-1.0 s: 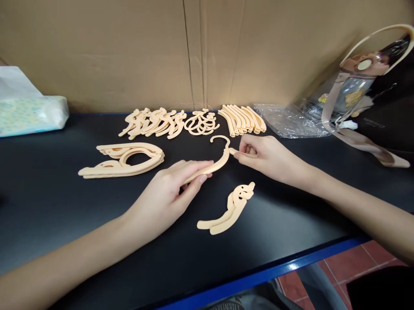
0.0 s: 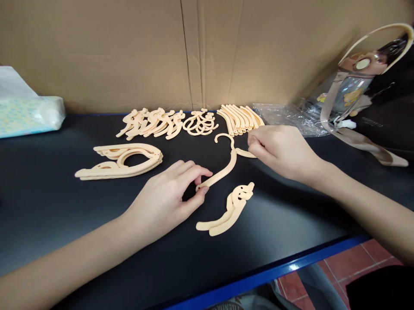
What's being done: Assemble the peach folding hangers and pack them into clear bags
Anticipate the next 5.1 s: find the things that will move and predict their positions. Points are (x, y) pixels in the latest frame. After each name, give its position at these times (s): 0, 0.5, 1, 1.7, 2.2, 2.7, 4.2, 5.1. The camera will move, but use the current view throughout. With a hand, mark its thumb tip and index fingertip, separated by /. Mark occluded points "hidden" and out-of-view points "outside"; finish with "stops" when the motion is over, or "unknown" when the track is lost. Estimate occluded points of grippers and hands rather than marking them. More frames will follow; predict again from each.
peach folding hanger with hook: (234, 152) (230, 154) (230, 153) (230, 153) (230, 153) (228, 159) (226, 168) (226, 170)
peach notched hanger end piece: (233, 217) (233, 217) (226, 209) (210, 188) (213, 186) (186, 180) (186, 198) hidden
left hand: (207, 185)/(211, 179) (202, 189)/(210, 181) (219, 201)/(219, 186) (207, 193)/(208, 198) (215, 194)/(209, 201) (195, 178)/(182, 196) (196, 193)/(180, 204) (194, 194)/(192, 184)
right hand: (251, 143)/(263, 151) (247, 197)/(240, 186) (247, 191)/(247, 195) (233, 185)/(227, 191) (232, 183)/(222, 189) (224, 177)/(218, 172) (217, 185)/(217, 182) (217, 186)/(217, 183)

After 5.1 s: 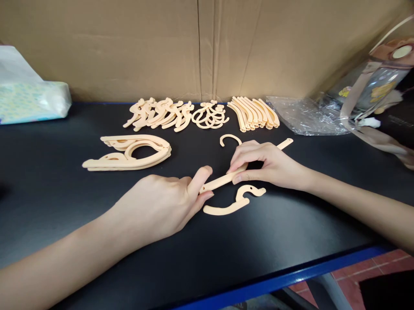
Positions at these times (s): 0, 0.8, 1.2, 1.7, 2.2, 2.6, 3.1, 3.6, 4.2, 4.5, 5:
peach folding hanger with hook: (241, 166) (242, 166) (252, 154) (247, 155) (241, 155) (231, 155) (237, 179) (216, 187) (210, 182) (212, 183) (214, 181)
peach notched hanger end piece: hidden (182, 191) (195, 184) (202, 174) (204, 155) (212, 165) (217, 159) (223, 153) (218, 157) stops
peach notched hanger end piece: (237, 204) (237, 204) (237, 204) (237, 204) (237, 204) (237, 204) (237, 204) (234, 231) (269, 210) (271, 193) (272, 173)
left hand: (205, 191)/(202, 180) (207, 193)/(199, 193) (205, 206)/(220, 205) (196, 184)/(216, 184) (200, 180)/(211, 165) (200, 178)/(210, 164) (193, 178)/(212, 178) (206, 186)/(224, 180) (207, 183)/(200, 185) (201, 178)/(216, 178) (199, 185)/(217, 180)
right hand: (230, 183)/(229, 180) (232, 187)/(230, 180) (235, 164)/(233, 163) (232, 165)/(222, 150) (240, 155)/(233, 153) (240, 157)/(242, 157) (241, 183)/(237, 175) (232, 213)/(217, 195) (253, 197)/(253, 212) (254, 180)/(256, 182) (269, 178)/(277, 180)

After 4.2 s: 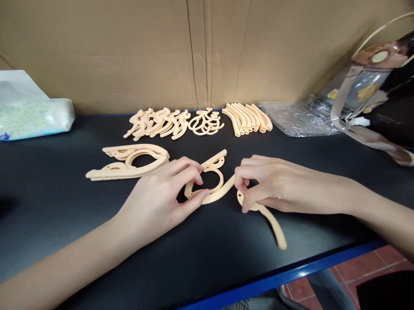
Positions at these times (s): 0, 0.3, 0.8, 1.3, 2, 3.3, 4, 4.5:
peach folding hanger with hook: (207, 187) (208, 187) (211, 185) (211, 185) (211, 184) (204, 178) stops
peach notched hanger end piece: (213, 163) (215, 164) (214, 161) (210, 156) (208, 156) (204, 151) (199, 148) (193, 149)
peach notched hanger end piece: (263, 211) (264, 194) (266, 175) (264, 170) (266, 173) (286, 177) stops
left hand: (204, 187)/(198, 190) (198, 183)/(213, 182) (196, 190)/(214, 184) (201, 190)/(209, 170) (210, 191)/(210, 167) (255, 187)/(257, 181) (262, 190)/(264, 182) (263, 191)/(263, 186)
right hand: (248, 199)/(249, 214) (247, 183)/(250, 185) (263, 180)/(271, 182) (262, 177)/(271, 175) (263, 178)/(272, 177) (281, 188)/(272, 191) (286, 189)/(279, 196) (286, 193)/(279, 199)

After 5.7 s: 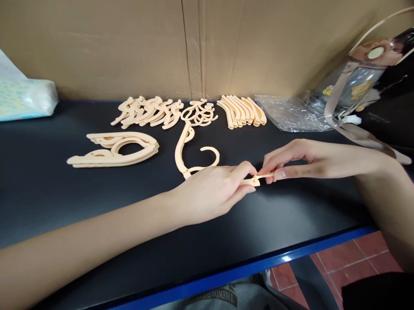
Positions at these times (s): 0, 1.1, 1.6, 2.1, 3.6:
peach folding hanger with hook: (197, 167) (193, 164) (225, 180) (229, 179) (223, 184)
peach notched hanger end piece: (268, 176) (271, 178) (252, 176) (245, 162) hidden
left hand: (253, 187)/(251, 179) (259, 185)/(244, 181) (217, 160)/(229, 144) (203, 170)/(224, 154) (209, 195)/(222, 159)
right hand: (271, 183)/(256, 187) (275, 187)/(259, 188) (269, 182)/(256, 184) (254, 159)/(244, 153) (211, 190)/(209, 180)

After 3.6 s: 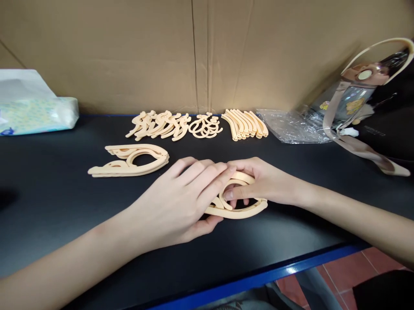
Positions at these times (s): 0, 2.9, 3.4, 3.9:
peach folding hanger with hook: (233, 195) hidden hidden (128, 158)
right hand: (222, 200)/(218, 190) (233, 175)/(225, 169) (234, 176)/(226, 169) (231, 175)/(223, 167)

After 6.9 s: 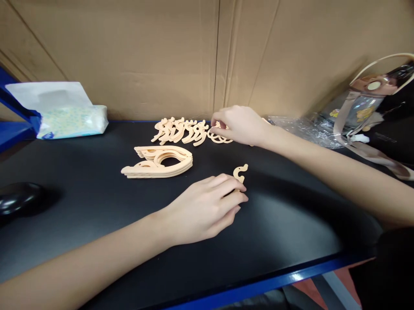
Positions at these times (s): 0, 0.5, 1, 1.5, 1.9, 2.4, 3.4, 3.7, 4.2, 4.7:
peach notched hanger end piece: (201, 135) (201, 136) (205, 131) (234, 166) (233, 176) (233, 175) (234, 189) stops
peach hanger hook: hidden hidden hidden (225, 136) (223, 135) (218, 136) (231, 168) (230, 168) (229, 170) (241, 180)
pair of peach hanger arms: hidden hidden hidden hidden hidden hidden (248, 127) (248, 127) (249, 130) (247, 155)
left hand: (239, 207)/(245, 204) (237, 208)/(241, 207) (238, 207)/(241, 207) (239, 207)/(246, 197) (236, 203)/(245, 198) (233, 204)/(243, 199) (226, 184)/(232, 185) (226, 186)/(231, 188) (227, 186)/(231, 189) (230, 199)/(238, 203)
right hand: (213, 128)/(215, 129) (200, 125)/(201, 129) (216, 118)/(215, 121) (235, 163)/(234, 165) (220, 138)/(218, 138) (217, 131)/(218, 136) (246, 145)/(247, 146) (252, 124)/(254, 119) (248, 125)/(248, 118) (246, 157)/(244, 147)

